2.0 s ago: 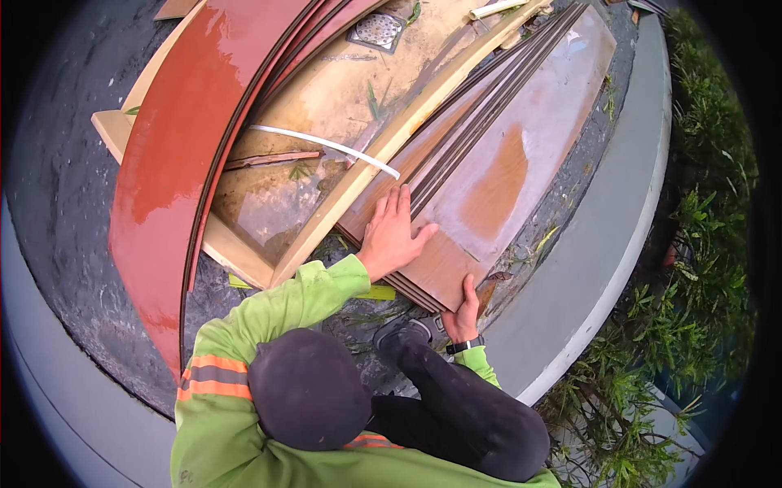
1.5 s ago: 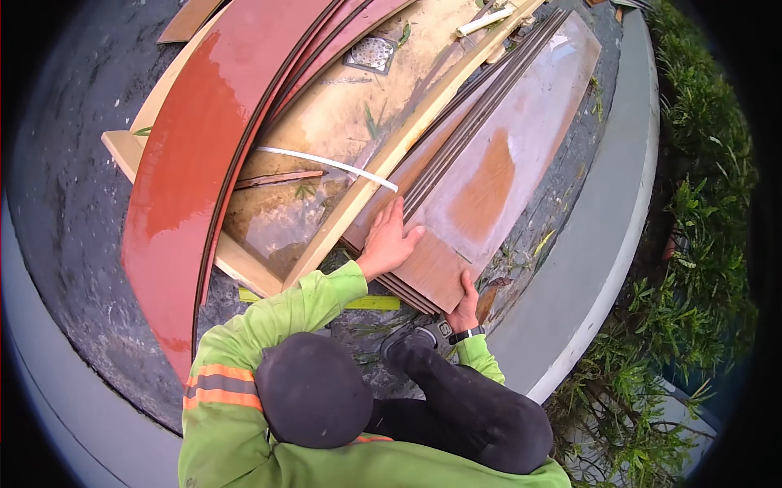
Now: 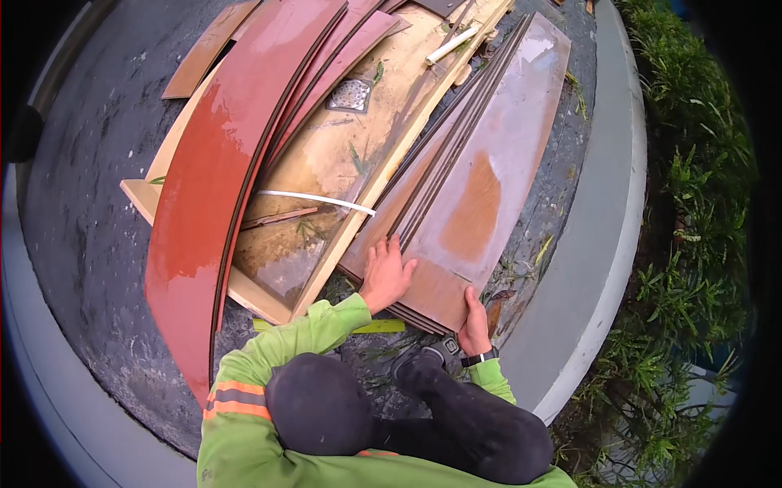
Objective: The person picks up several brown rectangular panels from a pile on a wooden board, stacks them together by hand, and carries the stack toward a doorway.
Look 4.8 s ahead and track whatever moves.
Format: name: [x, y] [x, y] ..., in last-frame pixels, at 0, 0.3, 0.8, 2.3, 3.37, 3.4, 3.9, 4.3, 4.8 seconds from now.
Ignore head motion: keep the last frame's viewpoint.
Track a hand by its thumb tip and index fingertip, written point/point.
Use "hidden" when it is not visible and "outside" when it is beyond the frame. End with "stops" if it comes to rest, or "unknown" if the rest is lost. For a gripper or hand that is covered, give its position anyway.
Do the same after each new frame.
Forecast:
stack of long brown wooden panels: [474, 193] [475, 195] [472, 205] [485, 202] [579, 122] [585, 117] hidden hidden hidden
left hand: [413, 263]/[392, 236] [414, 274]/[396, 243] [419, 279]/[401, 246] [430, 286]/[400, 270] [522, 199]/[477, 186] [530, 195]/[484, 185] unknown
right hand: [471, 288]/[459, 284] [473, 290]/[461, 286] [475, 288]/[464, 284] [497, 307]/[483, 299] [581, 265]/[575, 235] [591, 263]/[584, 233] [731, 150]/[705, 129] unknown

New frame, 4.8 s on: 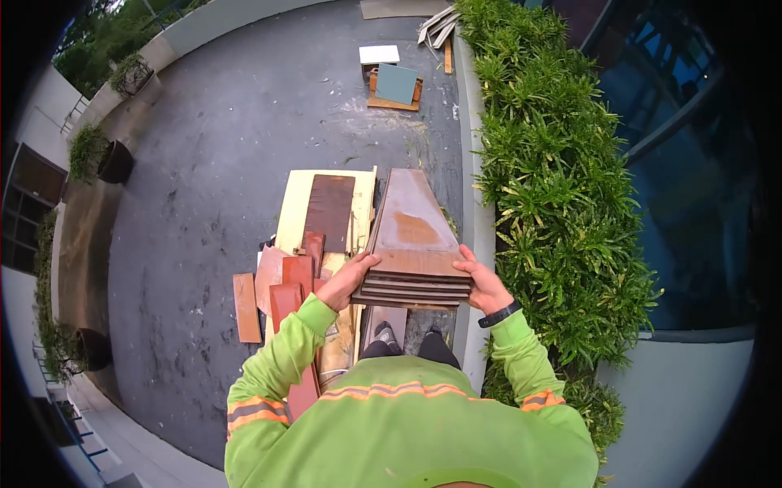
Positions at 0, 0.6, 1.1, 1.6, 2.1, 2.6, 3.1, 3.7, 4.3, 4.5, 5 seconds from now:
stack of long brown wooden panels: [413, 237] [429, 143] [415, 86] [420, 60] [415, 26] [416, 27] [413, 35] outside [425, 6] [420, 6] [426, 11]
left hand: [378, 256]/[382, 259] [384, 138]/[390, 156] [380, 77]/[382, 85] [386, 52]/[392, 51] [370, 12]/[372, 31] [372, 23]/[368, 24] [382, 31]/[372, 28] outside outside [398, 3]/[386, 5] [411, 11]/[398, 8]
right hand: [456, 263]/[458, 246] [469, 149]/[456, 152] [461, 73]/[449, 81] [463, 54]/[452, 60] [453, 18]/[443, 24] [471, 17]/[452, 33] [430, 45]/[452, 32] [452, 8]/[461, 1] [436, 8]/outside [431, 9]/[439, 0] [444, 19]/[448, 19]

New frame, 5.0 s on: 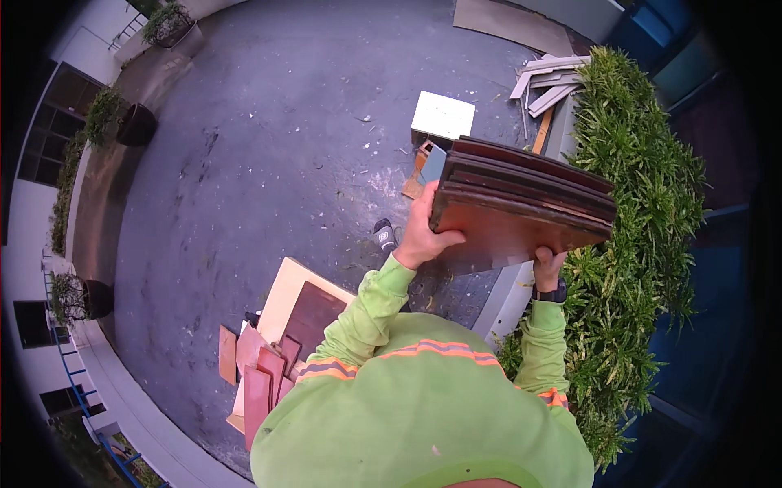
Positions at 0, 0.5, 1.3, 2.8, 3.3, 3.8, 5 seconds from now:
stack of long brown wooden panels: [513, 213] [415, 56] [302, 20] [353, 15] [373, 23] [371, 20] [365, 19]
left hand: [467, 238]/[452, 187] [366, 74]/[358, 56] [273, 38]/[273, 37] outside outside outside outside
right hand: [536, 254]/[551, 220] [462, 76]/[485, 69] [328, 23]/[342, 4] unknown

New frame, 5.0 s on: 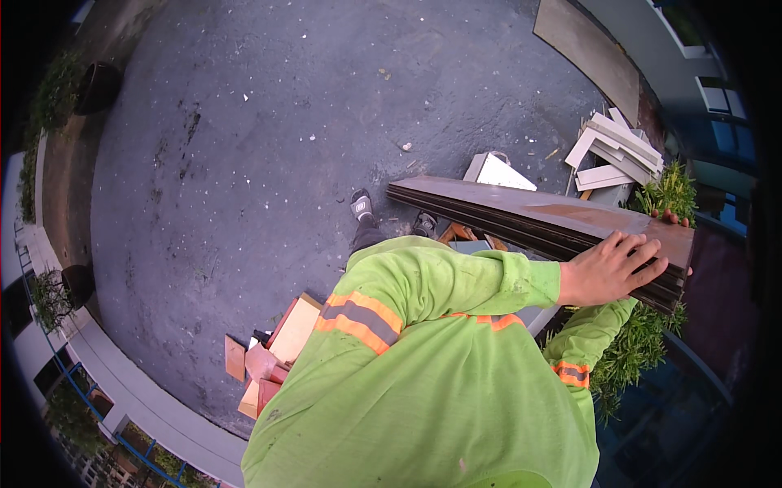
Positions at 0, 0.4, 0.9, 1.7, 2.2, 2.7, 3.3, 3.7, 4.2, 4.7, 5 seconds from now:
stack of long brown wooden panels: [538, 223] [554, 230] [636, 238] [610, 222] [588, 217] [496, 232] [412, 293] [319, 301] [283, 302] [273, 296] [275, 300]
left hand: [630, 285]/[660, 260] [620, 288]/[654, 255] [592, 267]/[643, 216] [661, 209]/[690, 182] [636, 210]/[668, 174] [524, 250]/[559, 186] [351, 350]/[368, 313] [227, 311]/[222, 290] [131, 274]/[120, 228] [123, 292]/[109, 247] [123, 298]/[109, 255]

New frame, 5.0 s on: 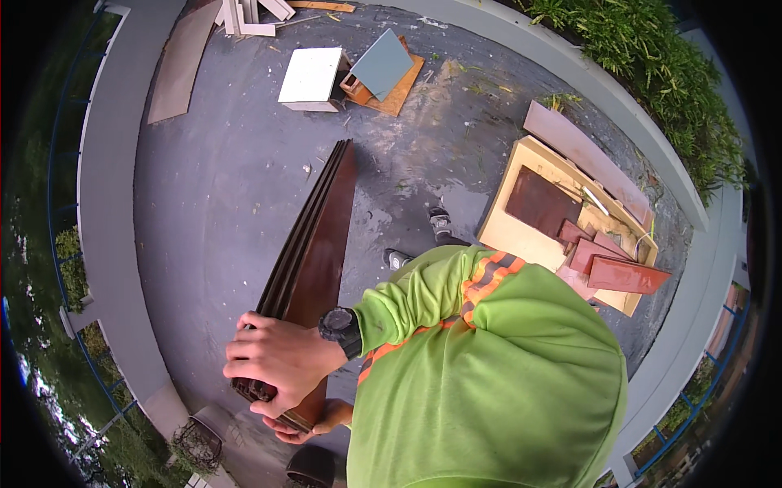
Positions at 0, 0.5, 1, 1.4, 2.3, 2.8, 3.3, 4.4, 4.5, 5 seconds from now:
stack of long brown wooden panels: [305, 268] [302, 271] [279, 273] [250, 298] [194, 237] [208, 196] [212, 132] [188, 114] [179, 109] [185, 121]
left hand: [290, 427]/[261, 424] [306, 430]/[278, 428] [292, 427]/[264, 424] [241, 403]/[216, 400] [154, 300]/[137, 304] [130, 215]/[109, 223] [182, 158]/[136, 155] [125, 147]/[111, 159] [121, 139]/[102, 163] [122, 200]/[126, 177]
right hand: [261, 406]/[241, 377] [275, 409]/[250, 386] [229, 390]/[223, 369] [171, 342]/[159, 315] [112, 195]/[113, 178] [121, 90]/[131, 72] [184, 39]/outside [174, 47]/[166, 77] [177, 38]/[166, 66] [193, 36]/[184, 58]

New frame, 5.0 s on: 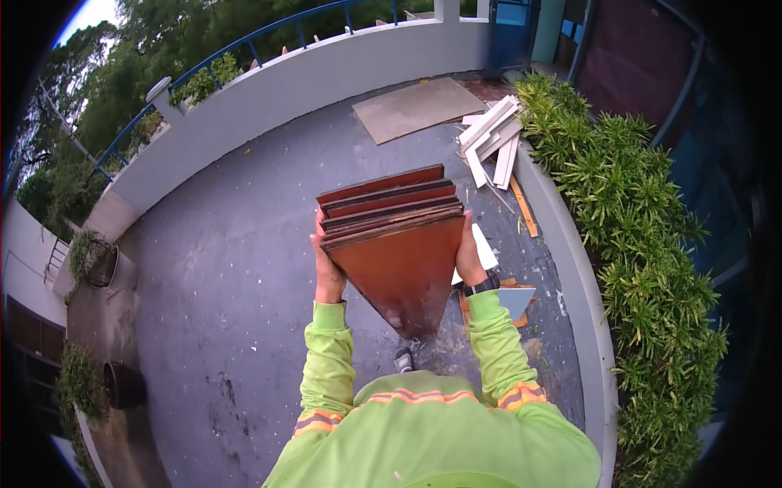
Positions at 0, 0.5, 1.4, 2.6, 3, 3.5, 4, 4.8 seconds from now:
stack of long brown wooden panels: [397, 256] [400, 256] [403, 270] [418, 310] [406, 292] [406, 290] [406, 281] [406, 284]
left hand: [308, 236]/[323, 204] [309, 233]/[325, 199] [307, 257]/[326, 218] [327, 347]/[333, 275] [301, 305]/[328, 272] [309, 291]/[319, 246] [309, 274]/[332, 241] [310, 286]/[333, 254]
right hand: [470, 211]/[445, 197] [481, 220]/[452, 200] [481, 226]/[451, 207] [500, 288]/[468, 259] [487, 269]/[459, 249] [480, 256]/[453, 235] [481, 243]/[457, 222] [484, 250]/[456, 230]

